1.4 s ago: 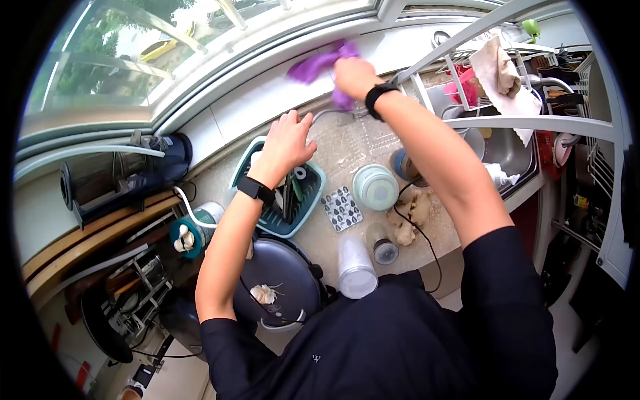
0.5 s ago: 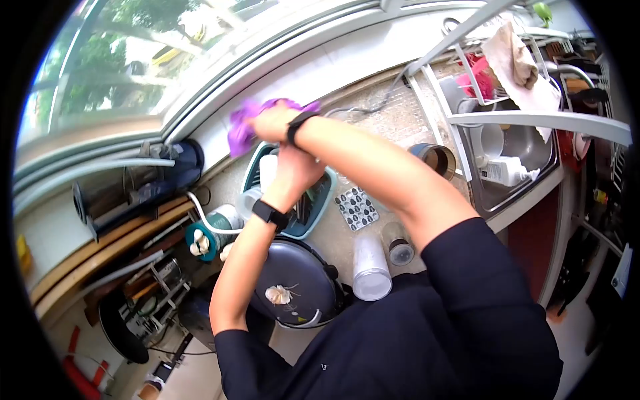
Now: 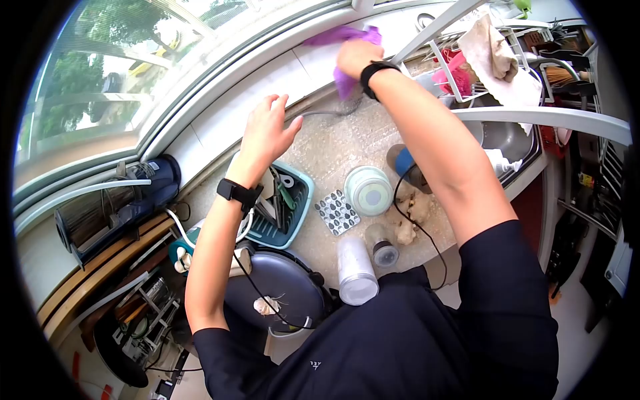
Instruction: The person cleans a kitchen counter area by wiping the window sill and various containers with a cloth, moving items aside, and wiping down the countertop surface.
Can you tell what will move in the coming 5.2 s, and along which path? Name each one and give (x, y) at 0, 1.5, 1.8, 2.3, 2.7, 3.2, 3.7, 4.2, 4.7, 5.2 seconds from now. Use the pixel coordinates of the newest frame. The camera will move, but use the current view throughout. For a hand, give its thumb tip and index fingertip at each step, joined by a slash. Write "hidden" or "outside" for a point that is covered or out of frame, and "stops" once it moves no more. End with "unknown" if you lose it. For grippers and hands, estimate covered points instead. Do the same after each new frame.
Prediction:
purple cloth: (346, 48) (286, 237) (413, 48) (343, 64) (384, 36) (396, 32) (393, 47) (325, 87) (445, 342) (438, 303)
left hand: (299, 119)/(284, 96) (251, 285)/(191, 126) (403, 51)/outside (337, 75)/(347, 55) (385, 36)/(396, 26) (394, 33)/(404, 24) (387, 48)/(398, 42) (313, 81)/(310, 73) (440, 392)/(457, 393) unknown
right hand: (344, 59)/(350, 57) (332, 263)/(261, 151) (495, 259)/(508, 185) (456, 191)/(442, 173) (486, 97)/(475, 91) (457, 70)/(436, 64) (465, 82)/(449, 79) (489, 158)/(482, 147) (444, 301)/(433, 284) (454, 296)/(445, 285)

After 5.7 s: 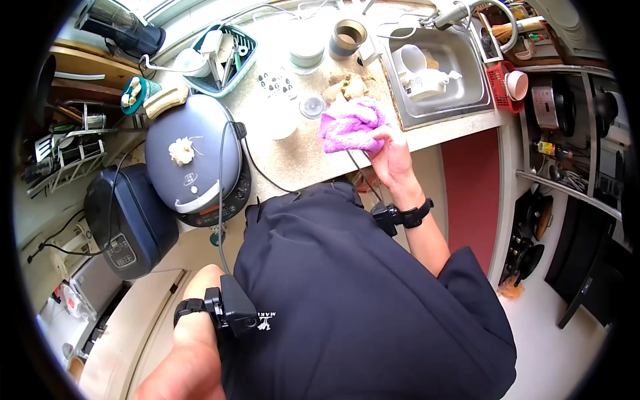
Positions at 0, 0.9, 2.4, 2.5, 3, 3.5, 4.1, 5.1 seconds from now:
purple cloth: (352, 126) (377, 180) (275, 112) (272, 114) (278, 125) (294, 114) (271, 133) (273, 129)
right hand: (374, 131)/(362, 103) (409, 149)/(392, 134) (276, 128)/(266, 107) (275, 132)/(262, 113) (277, 130)/(276, 113) (287, 107)/(289, 97) (274, 136)/(261, 124) (273, 133)/(256, 122)

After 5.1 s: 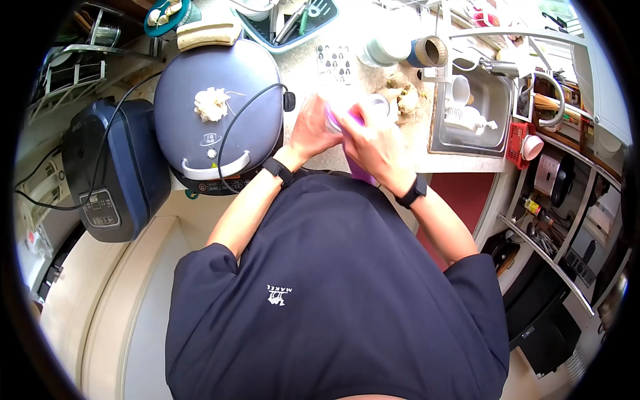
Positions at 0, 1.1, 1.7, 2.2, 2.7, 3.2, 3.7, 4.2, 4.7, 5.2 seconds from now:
purple cloth: (350, 128) (358, 114) (367, 159) (402, 173) (404, 170) (431, 167) (385, 123) (388, 126) (387, 127) (408, 152)
tall white plastic container: (339, 111) (342, 111) (351, 113) (372, 113) (368, 113) (362, 83) (327, 78) (342, 80) (335, 95) (338, 96)
small glass grinder with dark cap: (377, 106) (377, 106) (377, 106) (377, 106) (377, 106) (377, 106) (376, 108) (379, 114) (378, 117) (389, 142)
left hand: (351, 127)/(338, 89) (354, 131)/(339, 89) (358, 132)/(340, 91) (374, 109)/(349, 43) (346, 104)/(341, 53) (350, 103)/(352, 65) (343, 113)/(313, 76) (348, 107)/(326, 71) (341, 117)/(316, 89) (380, 165)/(384, 124)
right hand: (346, 130)/(334, 112) (360, 119)/(354, 96) (374, 144)/(368, 127) (382, 172)/(407, 117) (378, 178)/(390, 124) (429, 142)/(432, 128) (373, 125)/(392, 97) (379, 128)/(394, 102) (376, 131)/(391, 104) (393, 160)/(400, 122)

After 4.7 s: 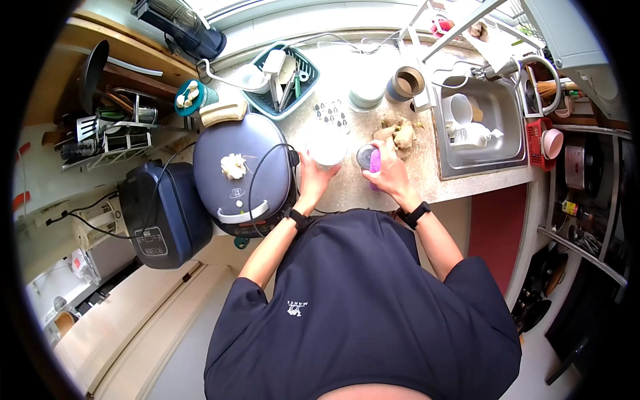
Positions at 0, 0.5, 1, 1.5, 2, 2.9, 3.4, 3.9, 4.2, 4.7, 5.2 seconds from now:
purple cloth: (375, 164) (387, 182) (400, 207) (403, 213) (410, 238) (394, 255) (407, 223) (395, 220) (408, 240) (382, 215) (379, 197)
small glass grinder with dark cap: (367, 157) (370, 176) (373, 194) (379, 203) (383, 206) (367, 224) (374, 249) (373, 222) (369, 201) (398, 193) (373, 175)
left hand: (337, 164)/(312, 144) (365, 198)/(358, 162) (368, 209)/(369, 177) (367, 217)/(369, 190) (370, 220)/(373, 195) (368, 249)/(375, 205) (370, 263)/(382, 222) (379, 243)/(385, 198) (378, 228)/(374, 174) (388, 216)/(393, 166) (286, 107)/(291, 116)
right hand: (366, 170)/(374, 142) (374, 192)/(374, 157) (378, 218)/(380, 176) (378, 219)/(394, 186) (383, 242)/(401, 190) (387, 244)/(393, 231) (397, 206)/(403, 196) (393, 231)/(394, 226) (397, 230)/(418, 199) (379, 200)/(398, 174) (368, 182)/(373, 162)

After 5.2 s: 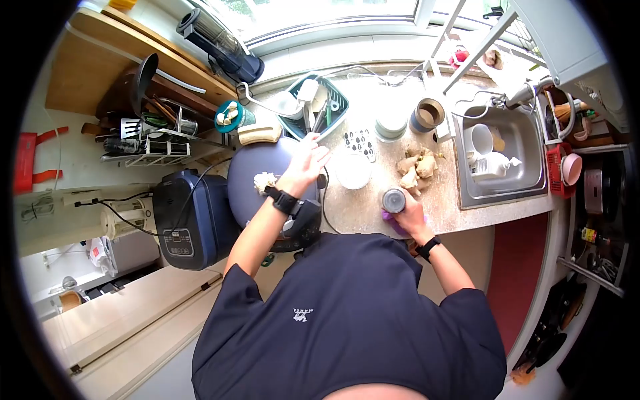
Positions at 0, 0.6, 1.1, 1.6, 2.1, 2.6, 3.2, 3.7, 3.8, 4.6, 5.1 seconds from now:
purple cloth: (398, 222) (390, 216) (390, 211) (394, 219) (396, 214) (417, 207) (394, 150) (397, 147) (397, 144) (377, 36) (359, 31)
teal utensil basket: (312, 108) (312, 107) (309, 99) (297, 74) (297, 56) stops
mint green lidded bottle: (391, 122) (391, 122) (391, 122) (391, 122) (391, 122) (391, 122) (386, 124) (385, 124) (383, 119) (366, 16) (351, 13)
white power strip with cords: (308, 91) (308, 91) (307, 81) (305, 62) (305, 47) stops
left hand: (316, 134)/(321, 142) (320, 129)/(330, 129) (310, 121)/(315, 123) (292, 99)/(293, 103) (286, 76)/(287, 80) (292, 73)/(290, 77) (349, 113)/(335, 92) (349, 117)/(347, 105) (352, 122)/(355, 108) (348, 51)/(345, 38) (342, 47)/(344, 45)
right hand: (389, 208)/(394, 189) (378, 202)/(384, 183) (390, 210)/(391, 179) (401, 212)/(397, 183) (403, 208)/(398, 182) (414, 188)/(414, 186) (381, 136)/(390, 104) (385, 135)/(389, 104) (382, 131)/(387, 98) (363, 22)/(375, 13) (347, 16)/(355, 11)

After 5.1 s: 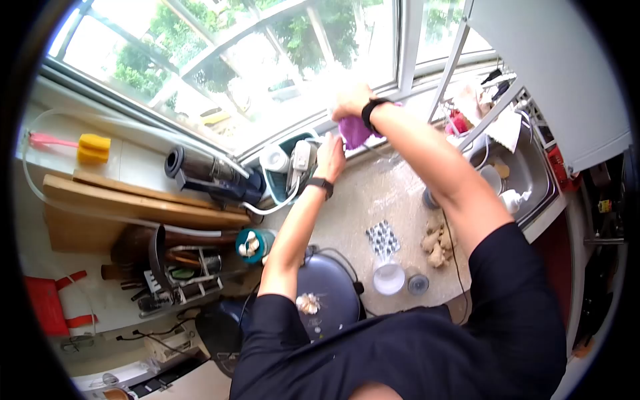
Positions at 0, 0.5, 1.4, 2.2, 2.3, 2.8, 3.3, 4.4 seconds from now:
purple cloth: (355, 131) (375, 132) (369, 134) (369, 134) (369, 135) (370, 135) (366, 137) (421, 178)
mint green lidded bottle: (339, 108) (360, 111) (347, 118) (346, 120) (347, 120) (348, 118) (342, 117) (358, 157)
white power strip with cords: (301, 156) (303, 153) (301, 155) (300, 156) (301, 155) (301, 154) (301, 154) (306, 190)
left hand: (339, 147)/(340, 144) (356, 138)/(342, 121) (352, 149)/(346, 140) (352, 138)/(345, 129) (353, 139)/(345, 129) (356, 138)/(349, 125) (357, 142)/(331, 130) (396, 251)/(378, 213)
right hand: (338, 119)/(344, 107) (362, 119)/(371, 98) (357, 127)/(351, 104) (358, 124)/(358, 112) (359, 123)/(358, 112) (359, 121)/(359, 113) (351, 124)/(354, 115) (381, 120)/(393, 115)

